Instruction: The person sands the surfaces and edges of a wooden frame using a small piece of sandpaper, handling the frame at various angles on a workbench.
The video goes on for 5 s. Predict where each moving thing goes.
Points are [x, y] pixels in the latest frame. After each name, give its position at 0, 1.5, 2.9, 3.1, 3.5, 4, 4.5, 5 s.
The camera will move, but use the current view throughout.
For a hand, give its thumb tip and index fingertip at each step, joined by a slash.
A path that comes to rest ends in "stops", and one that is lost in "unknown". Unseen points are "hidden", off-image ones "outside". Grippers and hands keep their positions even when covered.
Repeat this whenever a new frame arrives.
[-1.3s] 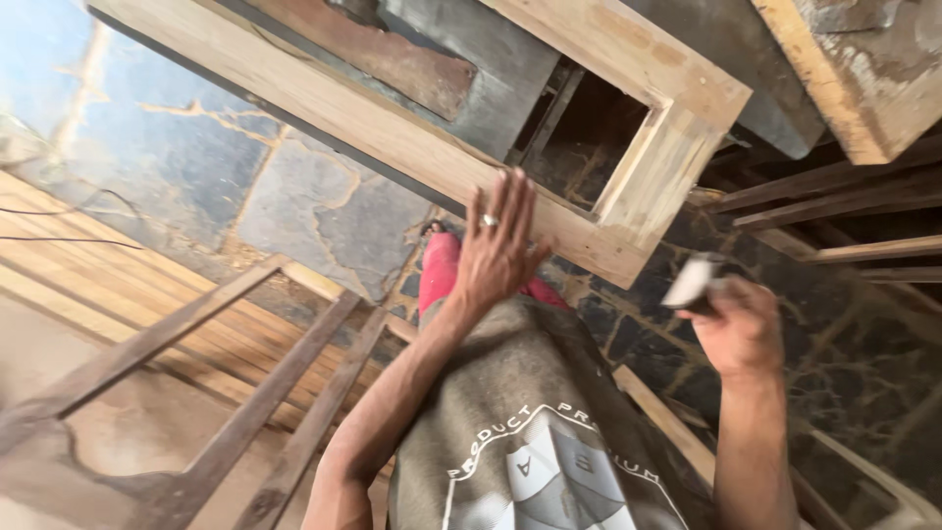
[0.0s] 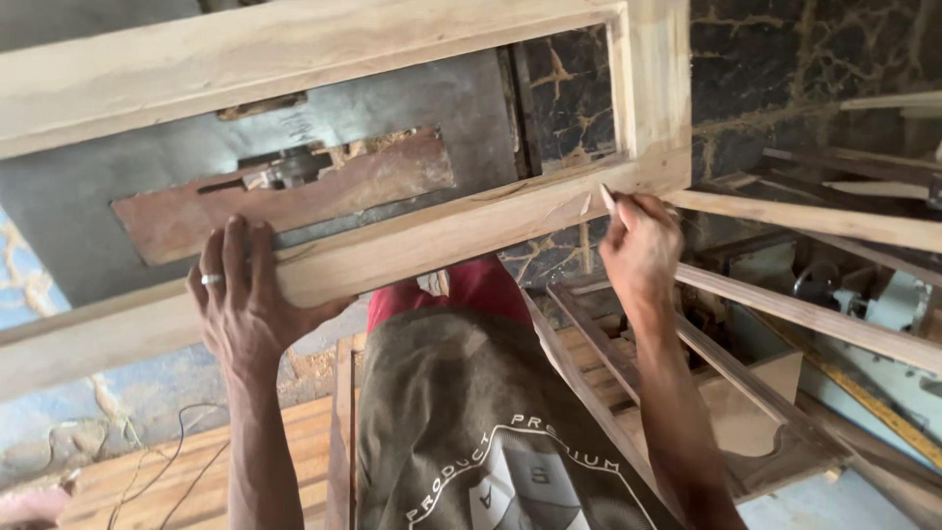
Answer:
long wooden frame with arched opening: [339, 265] [358, 265] [263, 305] [282, 308] [258, 298] [263, 310] [276, 309] [272, 307]
small flat sanding/scraper piece: [611, 203] [534, 162] [450, 8] [420, 3] [347, 11] outside [373, 13] [441, 48]
left hand: [352, 285]/[259, 222] [347, 296]/[237, 251] outside outside outside outside outside outside
right hand: [623, 215]/[617, 207] [549, 163]/[536, 167] [488, 28]/outside [444, 31]/outside [374, 34]/outside outside [390, 27]/[378, 13] [446, 65]/[435, 49]

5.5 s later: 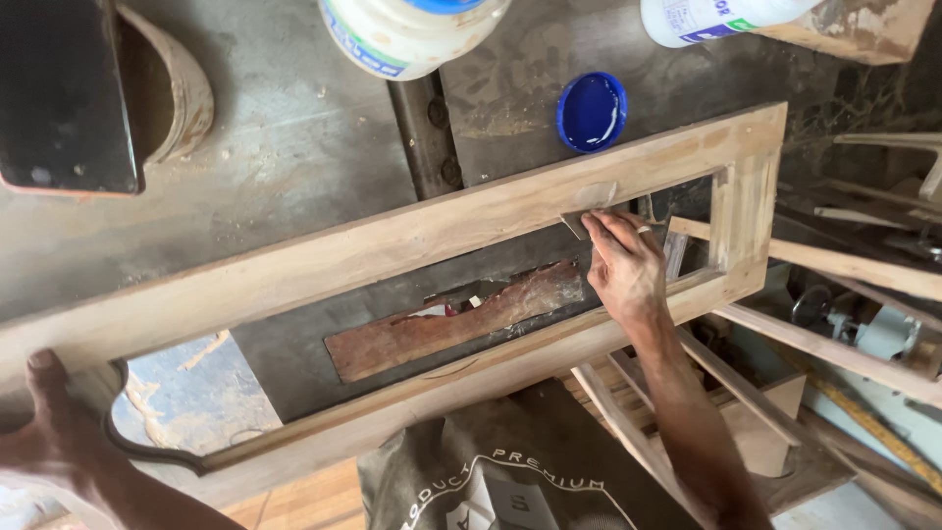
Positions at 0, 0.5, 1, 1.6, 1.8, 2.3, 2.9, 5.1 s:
small flat sanding/scraper piece: [578, 224] [631, 205] [549, 221] [495, 247] [522, 251] [501, 222] [419, 267] [434, 215]
left hand: [47, 358]/[7, 377] [45, 352]/[13, 381] [55, 365]/[59, 366] [63, 365]/[14, 397] [65, 362]/[19, 389] [66, 376]/[9, 391] [69, 368]/outside unknown
right hand: [603, 237]/[591, 215] [643, 214]/[635, 227] [562, 238]/[559, 241] [500, 265]/[497, 247] [529, 266]/[522, 264] [514, 249]/[512, 235] [440, 275]/[422, 260] [450, 203]/[439, 229]

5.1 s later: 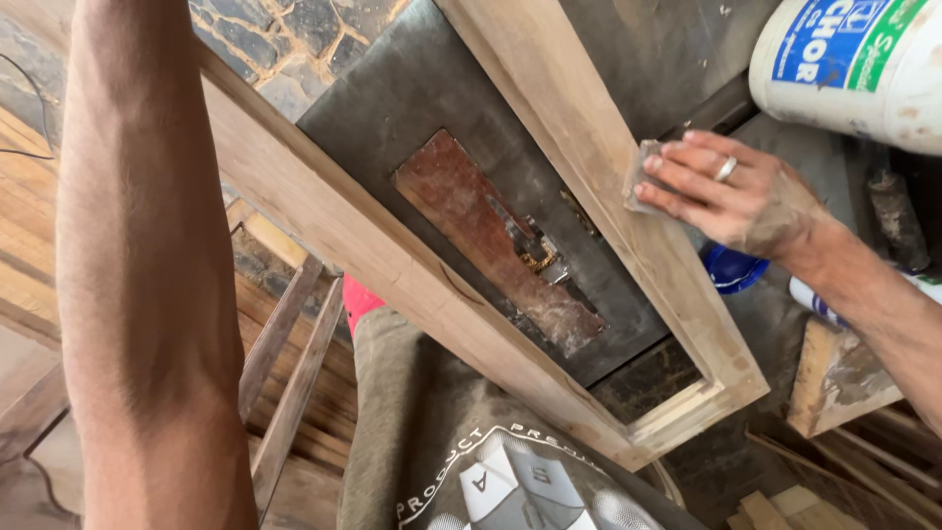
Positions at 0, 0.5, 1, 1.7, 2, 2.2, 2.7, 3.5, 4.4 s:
long wooden frame with arched opening: hidden hidden [416, 279] [394, 234] [375, 240] [360, 249] [381, 246] [366, 243] [477, 319]
small flat sanding/scraper piece: [648, 178] [625, 171] [661, 225] [582, 137] [619, 98] [621, 123] [637, 164] [621, 210] [513, 97]
right hand: [665, 188]/[641, 191] [666, 185]/[632, 164] [671, 242]/[678, 217] [591, 165]/[583, 157] [643, 123]/[620, 90] [639, 157]/[611, 121] [637, 186]/[633, 177] [627, 221]/[633, 198] [520, 147]/[540, 106]

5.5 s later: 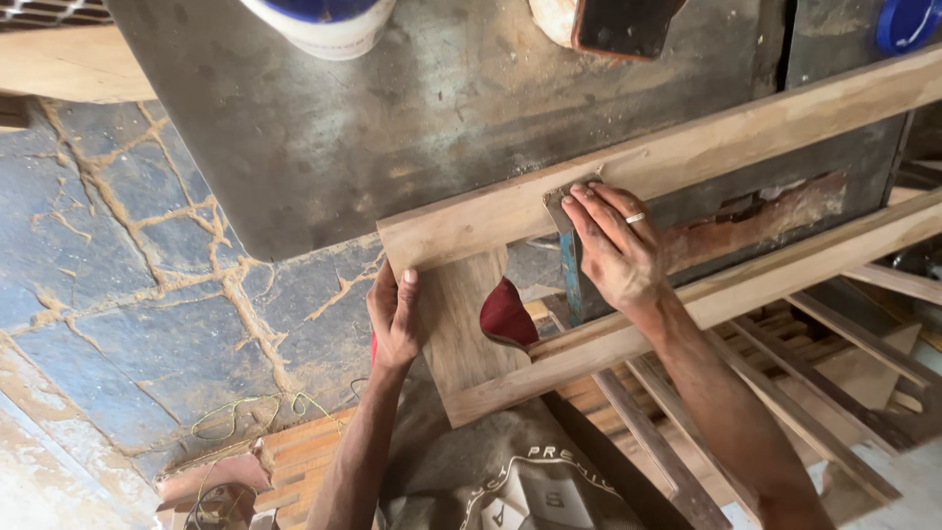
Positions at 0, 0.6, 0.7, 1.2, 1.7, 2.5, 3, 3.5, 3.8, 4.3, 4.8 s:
long wooden frame with arched opening: [743, 287] [739, 282] [736, 284] [735, 309] [722, 314] [722, 314] [722, 314] [722, 314] [722, 314] [722, 314] [735, 300]
small flat sanding/scraper piece: [565, 202] [653, 163] [621, 168] [543, 238] [452, 282] [497, 261] [492, 270] [436, 281] [423, 295] [508, 245] [412, 287]
left hand: [408, 271]/[415, 240] [407, 271]/[413, 237] [403, 271]/[407, 235] [385, 270]/[409, 280] [387, 353]/[395, 331] [404, 379]/[412, 318] [330, 377]/[309, 317] [334, 369]/[320, 316] [379, 385]/[375, 327] [402, 395]/[404, 326] [421, 404]/[424, 323]
right hand: [584, 215]/[569, 203] [669, 177]/[658, 173] [640, 187]/[632, 181] [553, 248]/[545, 228] [478, 303]/[464, 271] [508, 279]/[497, 261] [512, 288]/[493, 265] [459, 315]/[435, 287] [439, 334]/[415, 311] [527, 263]/[519, 247] [425, 323]/[404, 298]

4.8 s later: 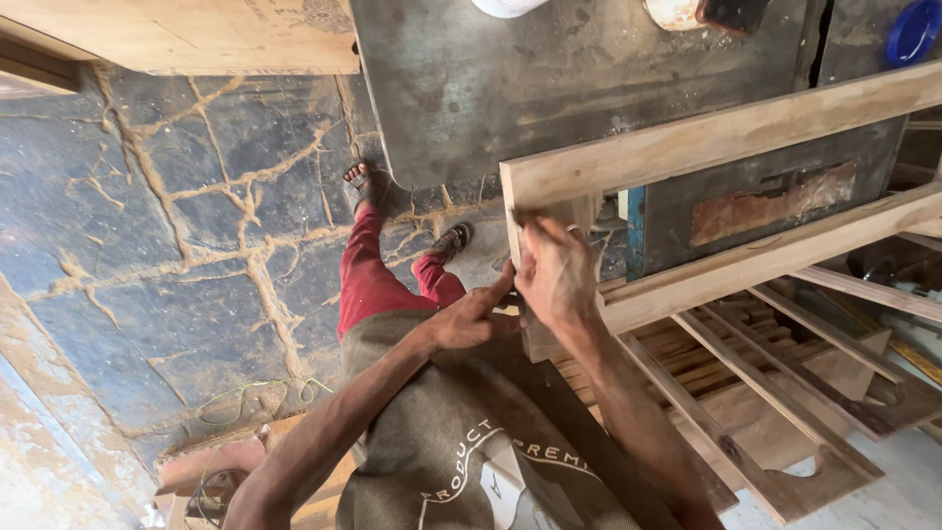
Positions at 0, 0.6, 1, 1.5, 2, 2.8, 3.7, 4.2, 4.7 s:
long wooden frame with arched opening: [773, 258] [771, 266] [742, 276] stops
small flat sanding/scraper piece: [524, 219] [652, 302] [637, 359] [553, 347] [568, 343] [602, 329] [631, 360] [576, 353] [581, 330]
left hand: [519, 327]/[514, 264] [532, 303]/[510, 224] [509, 320]/[497, 273] [478, 362]/[520, 327] [455, 335]/[522, 309] [455, 329]/[513, 312] [421, 362]/[464, 332] [448, 324]/[490, 312] [424, 301]/[470, 290]
right hand: [532, 252]/[517, 228] [651, 313]/[659, 300] [643, 364]/[645, 351] [566, 364]/[559, 344] [588, 355]/[580, 339] [608, 340]/[610, 325] [629, 370]/[636, 359] [581, 379]/[583, 354] [589, 342]/[582, 327]

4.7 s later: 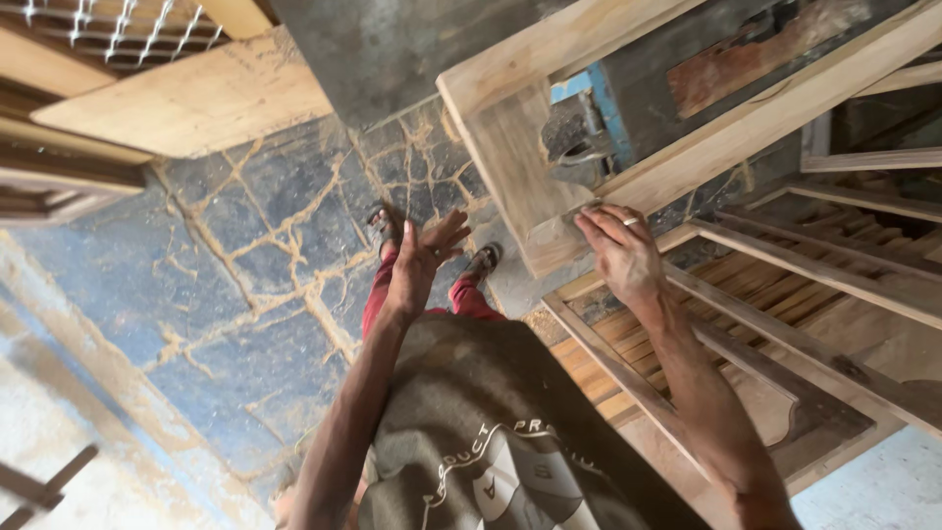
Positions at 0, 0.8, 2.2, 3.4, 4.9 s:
small flat sanding/scraper piece: [580, 221] [542, 224] [594, 239] [560, 239] [771, 171]
left hand: [407, 224]/[458, 213] [430, 215]/[505, 214] [447, 288]/[496, 262] [448, 212]/[519, 226] [475, 259]/[490, 243]
right hand: [594, 232]/[577, 216] [545, 247]/[541, 238] [608, 245]/[599, 233] [562, 270]/[564, 241] [771, 182]/[780, 170]

